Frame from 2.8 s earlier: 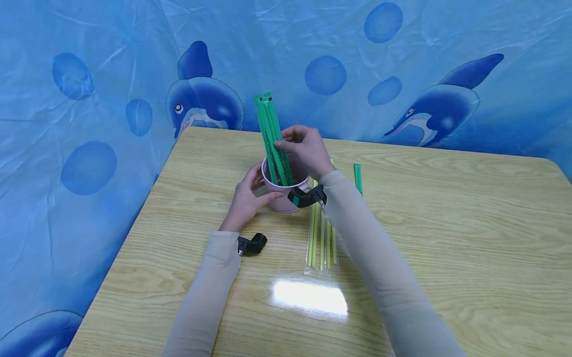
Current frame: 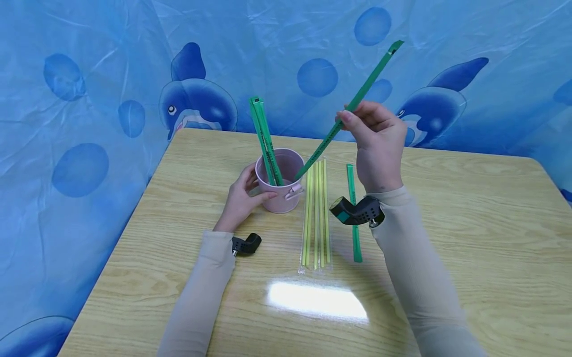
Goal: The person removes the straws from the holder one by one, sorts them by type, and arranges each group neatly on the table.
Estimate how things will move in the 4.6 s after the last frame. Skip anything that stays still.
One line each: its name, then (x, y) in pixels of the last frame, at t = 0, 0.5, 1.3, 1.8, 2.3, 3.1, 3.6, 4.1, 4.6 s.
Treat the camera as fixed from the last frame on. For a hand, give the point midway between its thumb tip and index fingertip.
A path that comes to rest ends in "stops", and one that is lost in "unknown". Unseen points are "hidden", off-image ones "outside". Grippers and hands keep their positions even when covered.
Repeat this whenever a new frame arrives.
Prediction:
green wrapped straw: (348, 110) (383, 133) (399, 166) (393, 180) (377, 200) (370, 208) (367, 210) stops
right hand: (350, 111) (385, 131) (407, 157) (399, 167) (378, 182) (371, 189) stops

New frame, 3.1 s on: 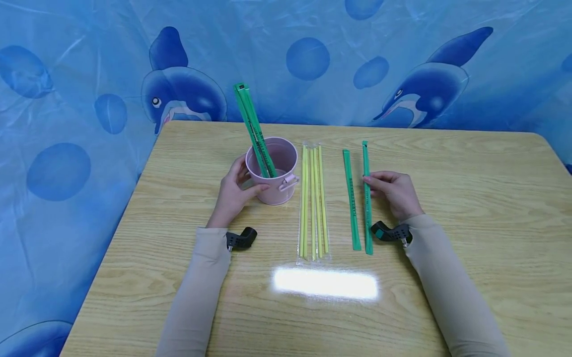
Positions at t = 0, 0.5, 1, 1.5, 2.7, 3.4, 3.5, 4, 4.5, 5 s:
green wrapped straw: (367, 197) (365, 199) (363, 200) (362, 201) (357, 202) stops
right hand: (368, 177) (370, 178) (368, 180) (367, 180) (367, 181) (369, 176) (369, 174) (368, 167) (359, 155) (337, 147)

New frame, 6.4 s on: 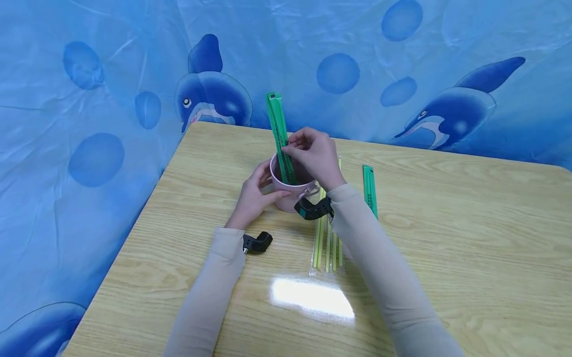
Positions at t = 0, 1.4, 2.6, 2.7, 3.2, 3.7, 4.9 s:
green wrapped straw: hidden (293, 139) (320, 118) (327, 113) (353, 110) (378, 108) (404, 173)

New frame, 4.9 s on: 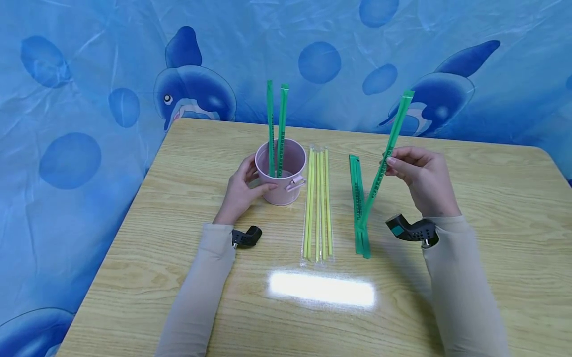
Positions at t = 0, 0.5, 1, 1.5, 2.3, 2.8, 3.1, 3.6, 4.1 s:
green wrapped straw: (385, 161) (390, 181) (381, 202) (374, 206) (369, 204) stops
right hand: (390, 156) (397, 173) (386, 190) (379, 193) (377, 192) (377, 193) (378, 193) (379, 179) (373, 167)

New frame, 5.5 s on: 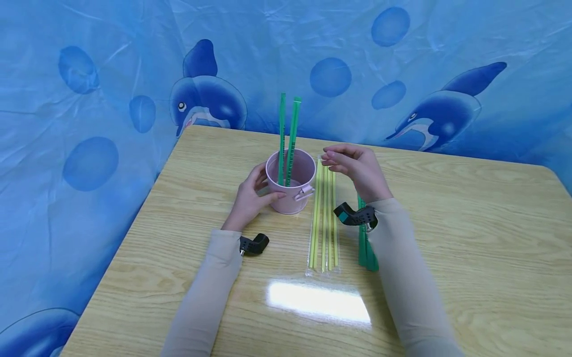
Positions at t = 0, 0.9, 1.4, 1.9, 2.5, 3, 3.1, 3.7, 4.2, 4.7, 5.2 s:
green wrapped straw: (292, 141) (293, 141) (294, 141) (303, 138) (326, 131) (357, 132) (364, 135) (397, 139) (421, 152) (419, 180) (400, 203)
right hand: (329, 151) (299, 136) (298, 137) (309, 133) (332, 126) (368, 130) (375, 134) (410, 139) (437, 147) (427, 165) (404, 181)

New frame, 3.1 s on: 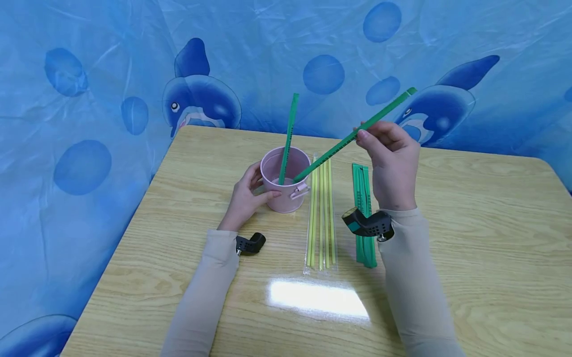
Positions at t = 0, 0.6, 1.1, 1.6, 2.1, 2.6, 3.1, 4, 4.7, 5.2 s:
green wrapped straw: (355, 134) (387, 137) (412, 150) (411, 177) (393, 201) (386, 208) (379, 213) stops
right hand: (367, 132) (402, 136) (429, 144) (420, 162) (397, 178) (391, 186) (382, 190) (385, 187) (379, 172) (355, 162)

